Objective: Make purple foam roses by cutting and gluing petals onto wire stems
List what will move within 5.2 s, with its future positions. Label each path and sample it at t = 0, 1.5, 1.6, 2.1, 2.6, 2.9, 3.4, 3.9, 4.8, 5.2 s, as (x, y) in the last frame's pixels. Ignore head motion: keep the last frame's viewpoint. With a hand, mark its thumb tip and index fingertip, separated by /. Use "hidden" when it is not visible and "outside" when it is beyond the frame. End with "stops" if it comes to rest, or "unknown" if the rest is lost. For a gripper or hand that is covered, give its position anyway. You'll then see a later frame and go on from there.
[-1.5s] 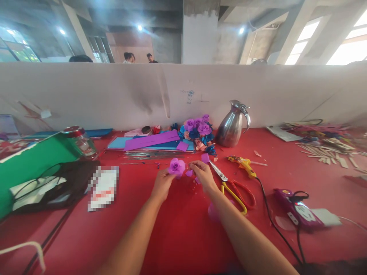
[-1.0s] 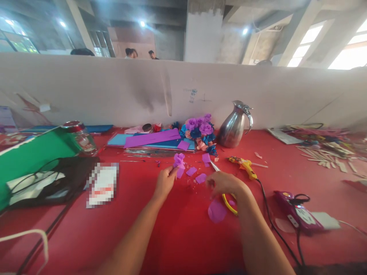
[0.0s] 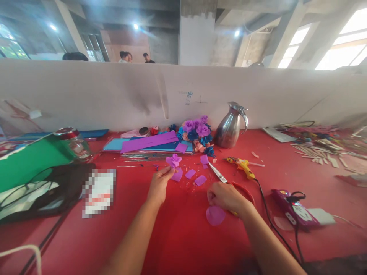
purple foam rose: (174, 160) (201, 128) (203, 130) stops
wide purple foam petal: (215, 215) (191, 187) (191, 187) (189, 177) stops
left hand: (176, 170)/(177, 169) (191, 189)/(194, 185) (190, 188)/(194, 186) (182, 181)/(186, 180) (165, 166)/(169, 167) (167, 162)/(171, 165) (168, 158)/(171, 160) (169, 156)/(172, 159) (172, 160)/(174, 163) (174, 161)/(176, 164)
right hand: (216, 202)/(211, 204) (203, 137)/(198, 132) (196, 154)/(190, 151) (192, 184)/(187, 180) (194, 178)/(189, 175) (193, 178)/(188, 178) (193, 177)/(189, 178) (193, 178)/(189, 178) (195, 176)/(192, 177) (195, 176)/(192, 177)

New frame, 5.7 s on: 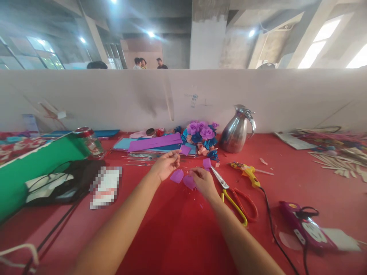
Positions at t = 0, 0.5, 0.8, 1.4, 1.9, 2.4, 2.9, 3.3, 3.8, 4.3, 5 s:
thin wire stem: (177, 154) (186, 176) (175, 172) (186, 176) (181, 173) (180, 174) (177, 174) hidden hidden hidden hidden
small purple foam petal: hidden hidden (200, 183) (196, 172) (188, 176) (186, 176) (185, 174) (183, 180) (183, 181) (183, 176) (185, 176)
left hand: (179, 157)/(181, 154) (189, 179)/(188, 180) (179, 174)/(177, 176) (189, 180)/(188, 177) (185, 175)/(184, 175) (181, 175)/(181, 178) (179, 174)/(178, 176) (183, 178)/(180, 179) (181, 178)/(177, 178) (180, 177)/(179, 178) (181, 177)/(181, 177)
right hand: (191, 172)/(188, 173) (189, 172)/(189, 174) (206, 173)/(205, 174) (201, 173)/(202, 170) (191, 177)/(193, 171) (192, 178)/(192, 168) (194, 174)/(193, 170) (186, 180)/(185, 177) (187, 178)/(187, 176) (189, 178)/(186, 173) (191, 175)/(191, 174)

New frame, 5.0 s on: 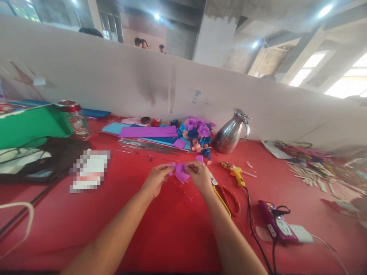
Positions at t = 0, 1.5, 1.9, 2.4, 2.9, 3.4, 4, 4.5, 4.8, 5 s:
yellow hot glue gun: (236, 172) (236, 172) (236, 172) (236, 172) (224, 170) (208, 168) (186, 182) stops
small purple foam petal: (180, 169) (189, 168) (185, 169) (178, 170) (165, 183) (165, 189) stops
left hand: (177, 169)/(175, 169) (191, 172)/(189, 169) (185, 171)/(182, 170) (179, 167)/(175, 166) (168, 180)/(167, 179) (162, 185)/(163, 185) stops
right hand: (186, 168)/(185, 168) (191, 171)/(191, 170) (187, 166)/(189, 163) (195, 164)/(193, 164) unknown

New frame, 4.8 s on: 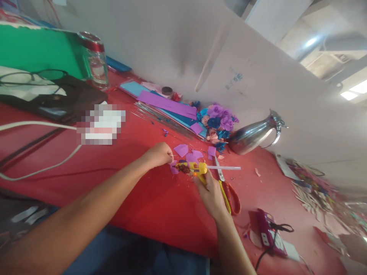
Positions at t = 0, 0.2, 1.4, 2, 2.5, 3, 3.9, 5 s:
yellow hot glue gun: (197, 169) (198, 168) (200, 169) (219, 166) (244, 172) (256, 179) stops
small purple foam petal: (174, 168) (175, 168) (173, 168) (173, 168) (180, 147) (189, 145) (188, 147) (195, 150)
left hand: (170, 162)/(170, 164) (171, 162)/(171, 164) (170, 162)/(171, 164) (170, 162)/(171, 164) (178, 143)/(175, 143) (185, 144)/(182, 143) (192, 152)/(189, 147) (192, 148)/(188, 150)
right hand: (196, 177)/(196, 172) (197, 177)/(196, 172) (200, 178)/(199, 174) (217, 173)/(215, 171) (243, 168)/(245, 167) (198, 147)/(195, 146) (203, 150)/(202, 151) (211, 148)/(208, 148)

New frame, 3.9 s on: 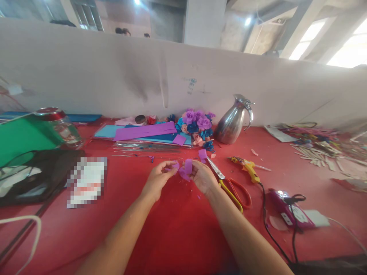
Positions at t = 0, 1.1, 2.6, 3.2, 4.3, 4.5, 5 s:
small purple foam petal: (175, 167) (181, 167) (181, 167) (182, 169) (182, 173) stops
left hand: (179, 169)/(176, 166) (177, 167)/(175, 170) (180, 174)/(181, 167) (180, 175)/(180, 172) (181, 173)/(181, 175) stops
right hand: (190, 161)/(190, 163) (195, 157)/(194, 158) (187, 163)/(187, 166) (187, 164)/(187, 168) (185, 168)/(184, 169) stops

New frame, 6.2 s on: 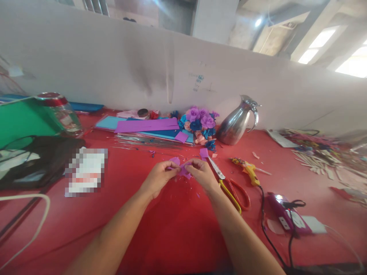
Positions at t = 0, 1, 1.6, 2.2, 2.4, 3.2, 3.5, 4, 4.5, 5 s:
small purple foam petal: (182, 170) (182, 169) (182, 170) (183, 169) (182, 169) (182, 169) (181, 169) (182, 168) (182, 167) (176, 163)
left hand: (183, 170)/(180, 172) (184, 171)/(180, 172) (183, 170)/(181, 173) (181, 172)/(180, 173) (181, 172)/(180, 173) (182, 173)/(181, 176) (182, 175)/(180, 174) (183, 172)/(180, 174) (183, 173)/(181, 173) (178, 164)/(175, 164)

